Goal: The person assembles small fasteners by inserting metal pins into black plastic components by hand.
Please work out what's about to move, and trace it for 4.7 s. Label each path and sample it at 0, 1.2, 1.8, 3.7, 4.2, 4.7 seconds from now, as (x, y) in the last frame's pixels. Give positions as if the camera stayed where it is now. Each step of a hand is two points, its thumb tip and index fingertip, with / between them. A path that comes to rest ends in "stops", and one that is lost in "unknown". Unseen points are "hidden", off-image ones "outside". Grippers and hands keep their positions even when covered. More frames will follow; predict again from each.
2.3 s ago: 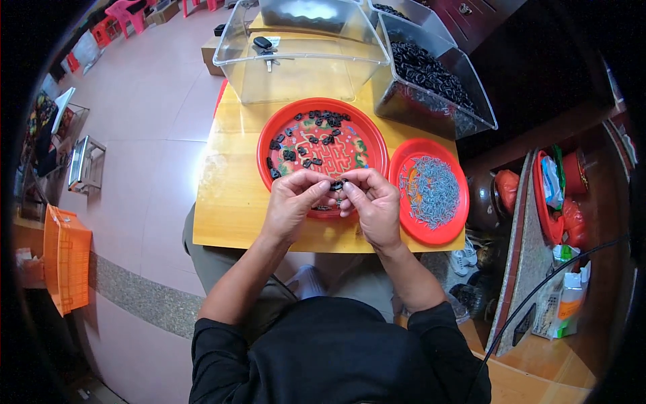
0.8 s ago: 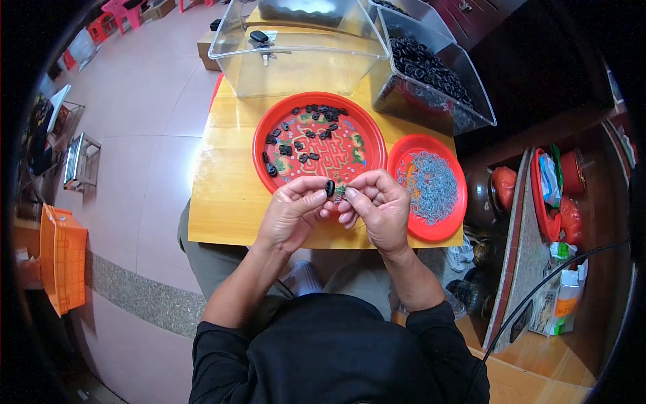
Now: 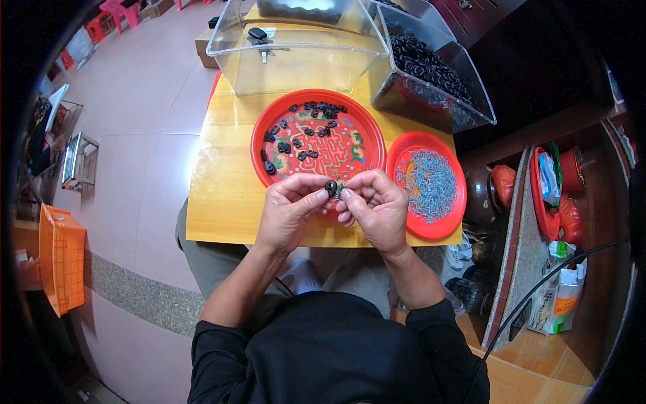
black oval plastic fastener housing: (331, 188) (335, 214) (388, 133) hidden hidden hidden
left hand: (323, 192)/(327, 179) (328, 216)/(319, 196) (309, 201)/(307, 197) (237, 170)/(238, 170) (263, 178)/(261, 178) (321, 175)/(321, 179)
right hand: (346, 191)/(348, 185) (337, 219)/(330, 206) (385, 139)/(384, 126) (349, 171)/(349, 166) (341, 177)/(345, 172) (327, 173)/(327, 159)

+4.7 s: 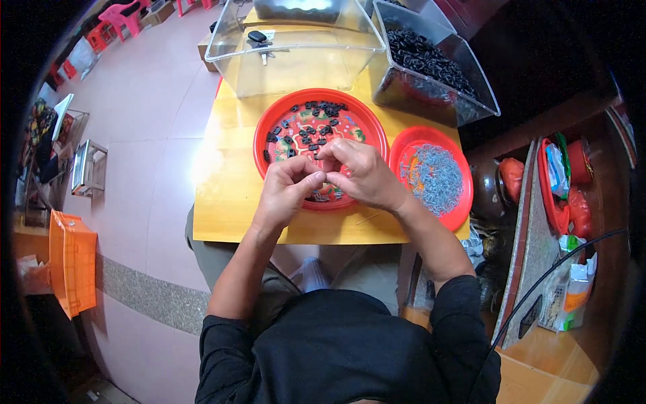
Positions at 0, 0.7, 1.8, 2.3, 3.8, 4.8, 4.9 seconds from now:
small black plastic insert: hidden hidden (334, 198) (337, 192) (358, 194) (349, 206) (349, 208)
left hand: (323, 173)/(322, 176) (291, 169)/(288, 177) (329, 196)/(329, 199) (327, 192)/(331, 196) (324, 202)/(326, 201) stops
right hand: (328, 170)/(328, 157) (326, 159)/(329, 156) (341, 198)/(342, 189) (342, 196)/(341, 186) (364, 195)/(356, 187) (354, 199)/(352, 201) (354, 200)/(353, 204)

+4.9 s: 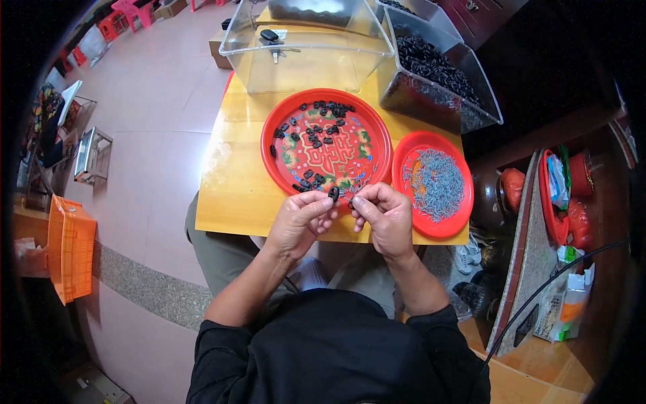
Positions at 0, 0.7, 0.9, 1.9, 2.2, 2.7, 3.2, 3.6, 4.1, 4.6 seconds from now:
black oval plastic fastener housing: (334, 194) (335, 199) (336, 200) (342, 222) (344, 227) (343, 245) (348, 250) (345, 249) (358, 249) hidden
left hand: (327, 199)/(331, 201) (329, 205)/(333, 205) (331, 205)/(334, 205) (337, 226)/(334, 227) (339, 232)/(333, 232) (335, 246)/(333, 247) (341, 252)/(336, 255) (339, 253)/(334, 257) (348, 263)/(342, 265) (300, 195)/(296, 186)
right hand: (356, 196)/(356, 201) (352, 201)/(353, 208) (351, 203)/(352, 209) (347, 227)/(339, 212) (346, 233)/(341, 218) (344, 253)/(340, 232) (343, 262)/(344, 239) (343, 258)/(343, 243) (363, 249)/(360, 237) (462, 71)/(467, 58)

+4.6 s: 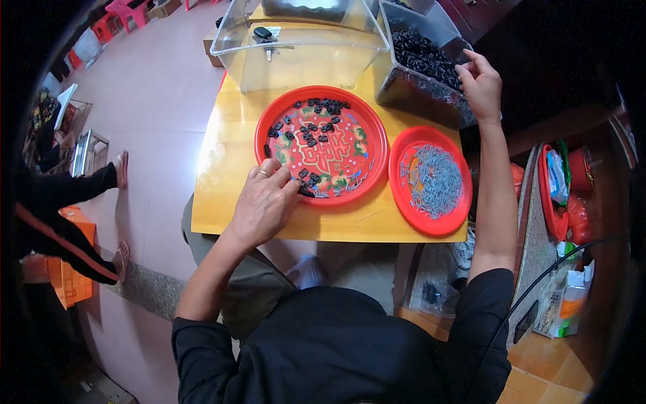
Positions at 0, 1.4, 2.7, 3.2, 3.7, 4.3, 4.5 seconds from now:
small black plastic insert: hidden hidden hidden hidden (365, 148) (366, 163) (365, 164)
left hand: (295, 195)/(291, 186) (294, 178)/(290, 171) (311, 156)/(308, 155) (303, 162)/(304, 158) (342, 168)/(339, 163) stops
right hand: (460, 65)/(464, 52) (333, 181)/(334, 174) (330, 145)/(331, 143) (327, 153)/(328, 148) (368, 152)/(368, 152) (368, 168)/(370, 167) (367, 168)/(369, 167)

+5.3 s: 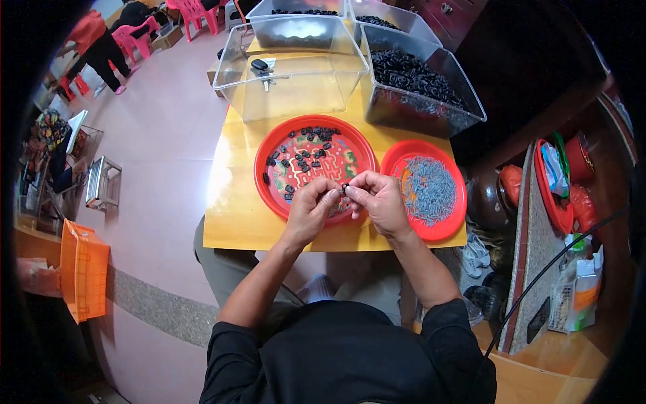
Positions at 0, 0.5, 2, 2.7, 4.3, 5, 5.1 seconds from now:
small black plastic insert: (345, 188) (346, 190) (346, 199) (351, 197) (363, 197) stops
left hand: (338, 192)/(339, 195) (339, 193)/(339, 199) (336, 205)/(334, 205) (344, 201)/(345, 204) (324, 198)/(321, 190) (308, 195)/(308, 186) (311, 192)/(308, 185)
right hand: (349, 188)/(348, 189) (349, 190)/(349, 192) (349, 200)/(347, 203) (354, 201)/(353, 203) (366, 196)/(366, 200) stops

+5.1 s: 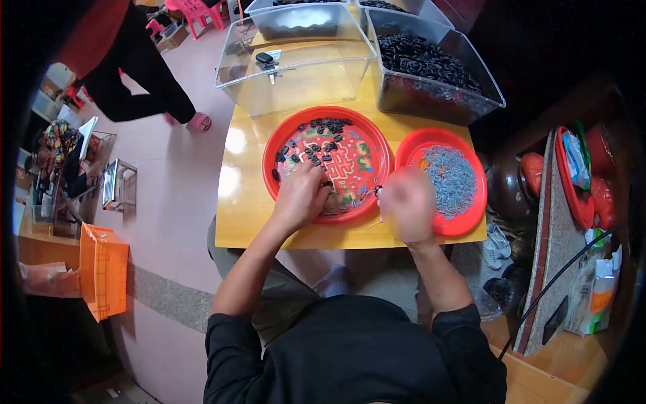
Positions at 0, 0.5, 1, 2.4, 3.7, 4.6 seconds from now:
small black plastic insert: (378, 189) (364, 185) (353, 187) hidden hidden hidden
black oval plastic fastener housing: (328, 184) (335, 187) (341, 196) (343, 203) (348, 212) (351, 206)
left hand: (323, 186)/(320, 179) (327, 190)/(332, 183) (335, 202)/(333, 196) (339, 210)/(337, 210) (345, 210)/(343, 212) (345, 206)/(347, 209)
right hand: (381, 190)/(381, 193) (366, 187)/(367, 190) (360, 189)/(360, 188) (349, 208)/(346, 201) (347, 221)/(352, 211) (358, 206)/(356, 199)

